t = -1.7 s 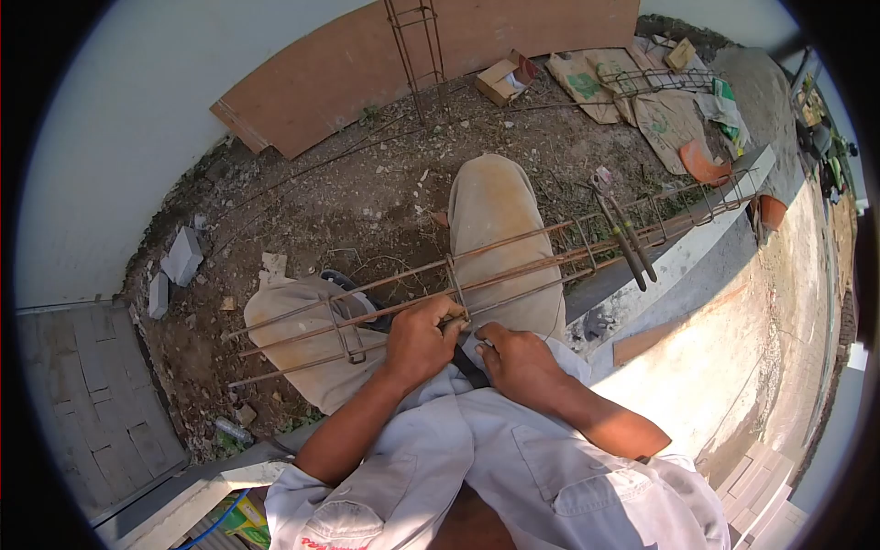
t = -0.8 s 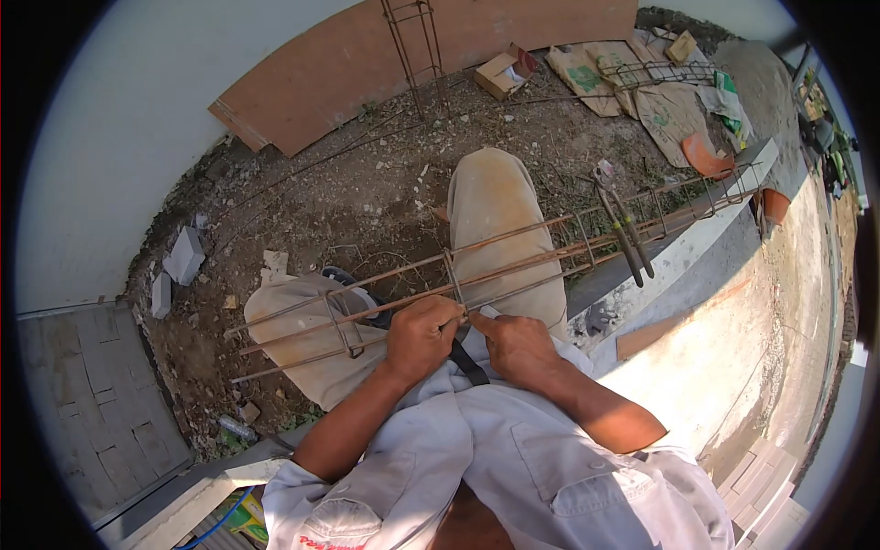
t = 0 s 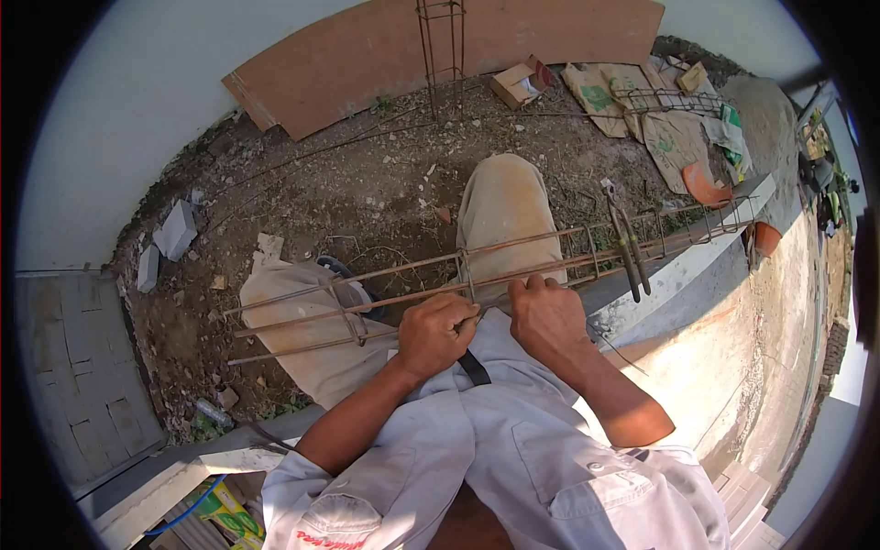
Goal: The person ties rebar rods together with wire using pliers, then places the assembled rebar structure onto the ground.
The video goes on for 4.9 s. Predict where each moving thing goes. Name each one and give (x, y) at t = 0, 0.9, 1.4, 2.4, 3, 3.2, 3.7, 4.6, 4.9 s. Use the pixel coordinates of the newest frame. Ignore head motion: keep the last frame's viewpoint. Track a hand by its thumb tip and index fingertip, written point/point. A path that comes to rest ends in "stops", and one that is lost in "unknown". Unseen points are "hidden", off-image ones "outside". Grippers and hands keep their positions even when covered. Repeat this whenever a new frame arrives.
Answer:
long rusty rebar cage: (516, 274) (514, 274) (503, 277) stops
long-handled steel pliers: (624, 238) (634, 229) (536, 312) (506, 346) (528, 359) (542, 349) (532, 367) (533, 366) (530, 378)
thin tie wire: (481, 311) (482, 319) (483, 329) (479, 317) hidden hidden hidden hidden hidden
left hand: (474, 319)/(473, 311) (473, 322)/(474, 311) (474, 322)/(464, 321) (467, 316)/(464, 316) (537, 350)/(539, 338) (533, 344)/(534, 339) (543, 357)/(545, 347) (535, 363)/(541, 355) (541, 372)/(542, 350)
right hand: (522, 305)/(523, 300) (636, 267)/(639, 255) (587, 346)/(576, 310) (526, 394)/(545, 363) (542, 387)/(554, 368) (564, 375)/(574, 346) (560, 373)/(563, 375) (548, 392)/(564, 385) (540, 388)/(555, 402)

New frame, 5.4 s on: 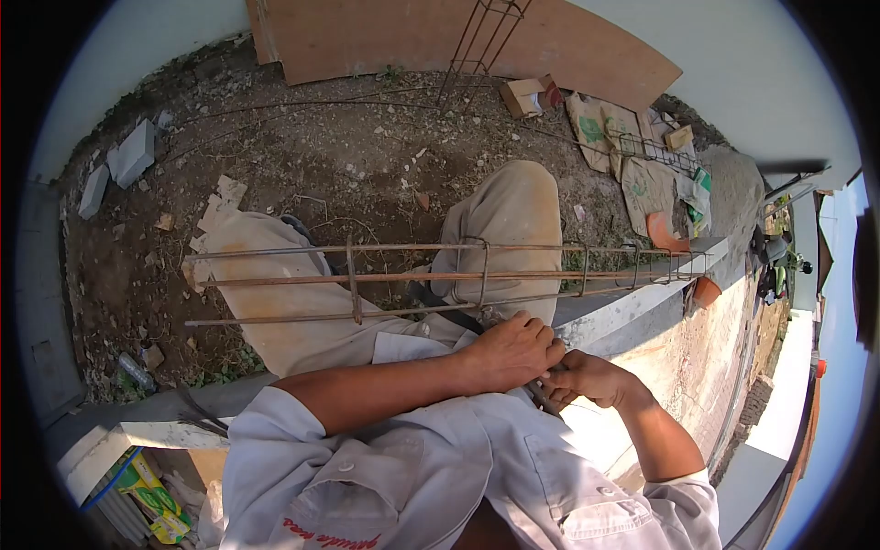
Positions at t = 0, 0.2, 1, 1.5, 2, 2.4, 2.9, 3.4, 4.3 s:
long-handled steel pliers: (533, 382) (532, 382) (538, 376) (541, 369) (544, 366) (543, 369) (548, 376) (559, 358) (571, 345)
left hand: (540, 368)/(544, 346) (537, 364)/(542, 346) (536, 360)/(537, 352) (530, 359)/(530, 354) (526, 359)/(528, 354) (532, 357)/(546, 347) (534, 366)/(546, 352) (528, 363)/(557, 343) (528, 344)/(544, 326)
right hand: (539, 377)/(538, 386) (540, 375)/(538, 387) (531, 398)/(553, 385) (554, 390)/(563, 376) (552, 389)/(562, 361) (548, 404)/(550, 387) (544, 396)/(551, 396) (565, 386)/(576, 349) (611, 337)/(585, 360)

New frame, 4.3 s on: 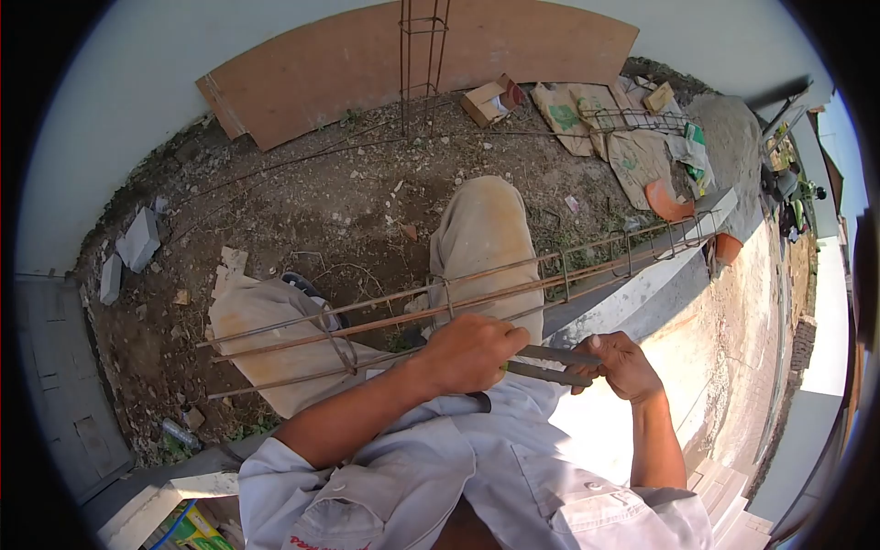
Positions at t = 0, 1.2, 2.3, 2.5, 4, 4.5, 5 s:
long rusty rebar cage: (488, 297) (488, 297) (478, 298) (475, 300) (512, 293) stops
long-handled steel pliers: (529, 362) (500, 300) (559, 235) stops
thin tie wire: (529, 330) (519, 242) (451, 232) (479, 275) hidden hidden hidden
left hand: (500, 362)/(512, 342) (487, 253)/(491, 250) (406, 247)/(412, 241) (462, 288)/(464, 278) (316, 350)/(298, 342) (317, 347)/(299, 344) (330, 351)/(314, 349)
right hand: (588, 341)/(568, 367) (557, 299)/(591, 265) (536, 286)/(558, 240) (498, 304)/(490, 262) (620, 267)/(629, 277) (621, 268)/(628, 262) (640, 257)/(647, 250)

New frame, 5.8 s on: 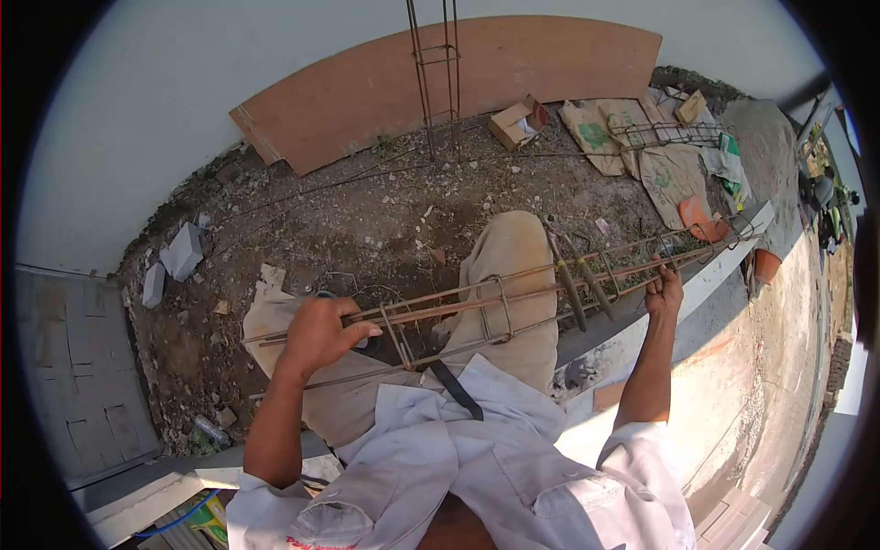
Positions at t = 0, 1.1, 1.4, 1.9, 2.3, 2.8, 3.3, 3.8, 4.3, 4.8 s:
long rusty rebar cage: (495, 301) (402, 310) (412, 304) (429, 301) (413, 306) (403, 308) (395, 309) (394, 311) (412, 308) (417, 306)
thin tie wire: hidden (424, 311) (398, 318) (430, 315) (414, 324) (376, 354) (384, 362) (390, 370) (388, 358) (387, 369)
left hand: (377, 332)/(355, 325) (352, 340)/(337, 319) (359, 355)/(346, 346) (380, 334)/(375, 344) (359, 337)/(353, 347) (340, 341)/(346, 333) (362, 354)/(368, 351) (372, 375)/(368, 370) (360, 364)/(353, 359) (361, 363)/(356, 363)
right hand: (662, 266)/(666, 262) (432, 321)/(438, 319) (406, 325)/(407, 325) (448, 325)/(441, 318) (435, 330)/(427, 319) (410, 366)/(405, 356) (417, 377)/(405, 365) (420, 377)/(414, 370) (421, 364)/(420, 359) (413, 392)/(417, 388)

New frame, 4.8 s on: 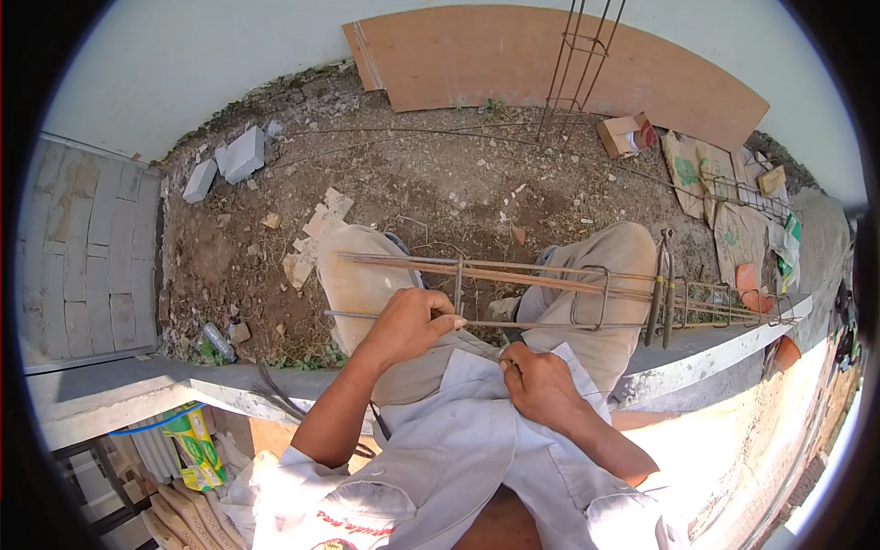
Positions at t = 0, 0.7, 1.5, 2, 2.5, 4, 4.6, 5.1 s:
thin tie wire: (484, 337) (466, 333) (461, 329) (461, 329) (463, 329) (461, 325) (468, 323) (468, 322)
left hand: (459, 323)/(447, 321) (441, 335)/(444, 316) (439, 313)/(439, 313) (450, 319)/(448, 308) (455, 323)/(446, 320) (460, 332)/(452, 322) stops
right hand: (506, 368)/(508, 365) (487, 353)/(485, 351) (477, 346)/(476, 342) (471, 348)/(474, 346) (470, 346)/(476, 340) (473, 321)/(479, 320) (499, 348)/(491, 332) (498, 338)/(489, 316)

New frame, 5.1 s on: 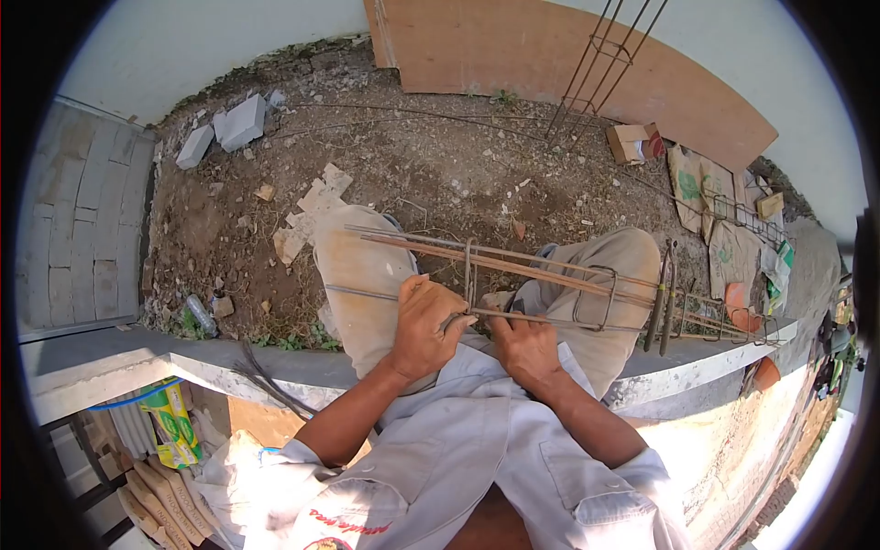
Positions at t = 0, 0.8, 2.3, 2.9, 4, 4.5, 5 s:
long rusty rebar cage: (543, 278) (542, 278) (553, 281) (524, 277) (521, 280) (530, 288) (536, 289)
long-handled steel pliers: (661, 297) (661, 297) (665, 289) (594, 318) (493, 326) (513, 359) (512, 355)
left hand: (470, 319)/(462, 311) (461, 323)/(468, 314) (464, 327)/(470, 296) (461, 322)/(488, 266) (459, 319)/(479, 258) stops
right hand: (502, 333)/(495, 309) (479, 342)/(479, 332) (655, 304)/(678, 279) (592, 372)/(597, 340) (546, 342)/(515, 296) (511, 424)/(526, 378) (549, 404)/(555, 354)

